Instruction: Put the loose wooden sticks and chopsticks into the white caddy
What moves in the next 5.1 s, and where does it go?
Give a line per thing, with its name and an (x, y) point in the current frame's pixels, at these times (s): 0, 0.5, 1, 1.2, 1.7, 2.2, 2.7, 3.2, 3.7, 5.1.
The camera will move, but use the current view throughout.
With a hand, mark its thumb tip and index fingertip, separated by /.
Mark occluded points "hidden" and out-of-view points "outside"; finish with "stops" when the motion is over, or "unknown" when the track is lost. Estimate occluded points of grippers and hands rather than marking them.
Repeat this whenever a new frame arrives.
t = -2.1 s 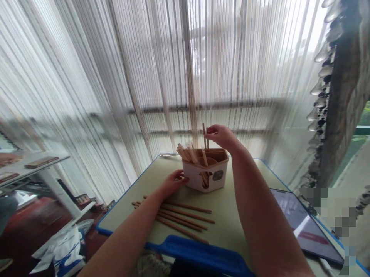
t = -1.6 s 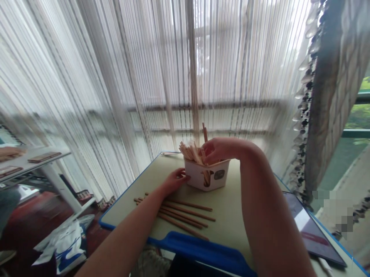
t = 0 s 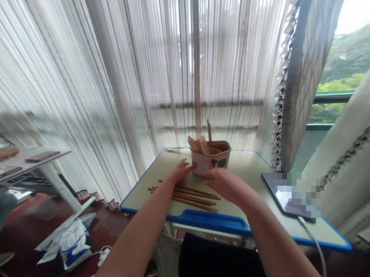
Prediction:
brown wooden chopstick: (191, 189) (188, 189) (210, 180) (216, 180) (208, 179) (208, 169) (236, 131) (231, 107) (219, 113) (208, 133)
left hand: (195, 166)/(188, 159) (184, 154)/(187, 158) (191, 171)/(188, 174) (193, 181)/(193, 179) (187, 173)/(191, 176) (183, 167)/(186, 161) (187, 170)/(189, 170) (189, 166)/(187, 169) stops
right hand: (207, 181)/(204, 178) (217, 195)/(216, 195) (236, 184)/(233, 184) (243, 182)/(242, 185) (226, 190)/(227, 189) (231, 186)/(233, 190) (236, 154)/(232, 155) (214, 127)/(213, 131) (211, 132)/(212, 138) (211, 133)/(209, 137)

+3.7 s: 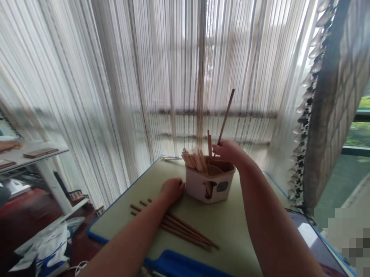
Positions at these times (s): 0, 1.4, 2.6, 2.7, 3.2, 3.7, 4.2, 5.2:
brown wooden chopstick: (224, 123) (209, 146) (211, 150) stops
brown wooden chopstick: hidden hidden (165, 212) (173, 210) (188, 208) (192, 208) (195, 185) (198, 143)
left hand: (184, 183)/(180, 187) (183, 182)/(180, 187) (162, 165)/(170, 169) (171, 171)/(175, 176) (181, 207)/(182, 204) (179, 205)/(180, 202) (179, 198)/(174, 187) (208, 158)/(208, 159)
right hand: (213, 145)/(214, 152) (212, 147)/(210, 150) (194, 228)/(191, 223) (198, 225)/(195, 220) (221, 228)/(217, 221) (220, 223)/(218, 220) (214, 215)/(211, 212) (221, 222)/(226, 205)

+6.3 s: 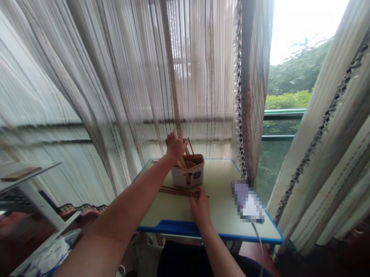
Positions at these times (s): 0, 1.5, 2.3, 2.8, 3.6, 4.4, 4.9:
brown wooden chopstick: hidden (184, 195) (191, 194) (194, 177) (207, 129) (198, 139) (195, 143)
left hand: (187, 142)/(182, 131) (171, 191)/(170, 179) (170, 189)/(165, 178) (171, 189)/(169, 187) (172, 187)/(169, 185) stops
right hand: (194, 197)/(196, 187) (200, 200)/(197, 196) (198, 197)/(199, 195) (197, 194)/(196, 187) (199, 140)/(200, 138) unknown

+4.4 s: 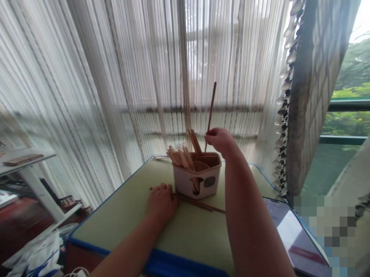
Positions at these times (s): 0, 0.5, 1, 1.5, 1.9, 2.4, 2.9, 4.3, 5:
brown wooden chopstick: (215, 129) (208, 136) (206, 143) (200, 143) stops
brown wooden chopstick: (202, 204) (202, 204) (202, 204) (202, 204) (202, 204) (202, 204) (201, 199) (228, 124) (204, 144)

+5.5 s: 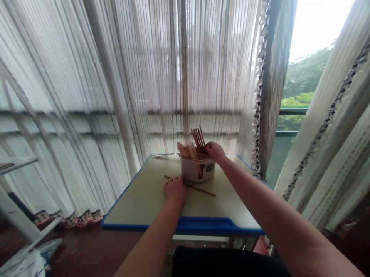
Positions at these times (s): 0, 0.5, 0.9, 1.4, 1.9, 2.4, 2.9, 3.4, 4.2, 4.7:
brown wooden chopstick: (190, 185) (190, 185) (190, 185) (195, 188) (194, 180) (190, 179) (191, 144) (206, 127) (213, 137) (209, 141)
left hand: (182, 184)/(182, 183) (182, 184)/(181, 184) (182, 183)/(183, 182) (188, 184)/(190, 183) (188, 179)/(184, 175) (198, 182)/(195, 180) (197, 148)/(195, 145) (207, 131)/(206, 127) (206, 128)/(204, 119) (207, 130)/(204, 123)

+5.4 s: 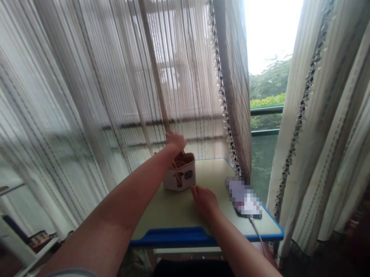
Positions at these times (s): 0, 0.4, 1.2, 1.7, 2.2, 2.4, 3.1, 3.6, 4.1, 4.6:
brown wooden chopstick: (183, 152) (182, 149) (175, 146) stops
left hand: (186, 140)/(181, 140) (185, 141)/(181, 143) (142, 166)/(140, 160) (145, 177)/(145, 176) (135, 175)/(139, 174) (139, 176)/(142, 175) (139, 173)/(143, 167) (140, 173)/(142, 166) (145, 170)/(146, 172) (147, 170)/(145, 173)
right hand: (192, 186)/(195, 195) (193, 185)/(193, 196) (190, 189)/(194, 196) (158, 197)/(152, 193) (154, 179)/(153, 175) (157, 177)/(157, 173) (167, 167)/(169, 160) (166, 166)/(166, 161) (167, 166)/(166, 161) (167, 163)/(169, 159)

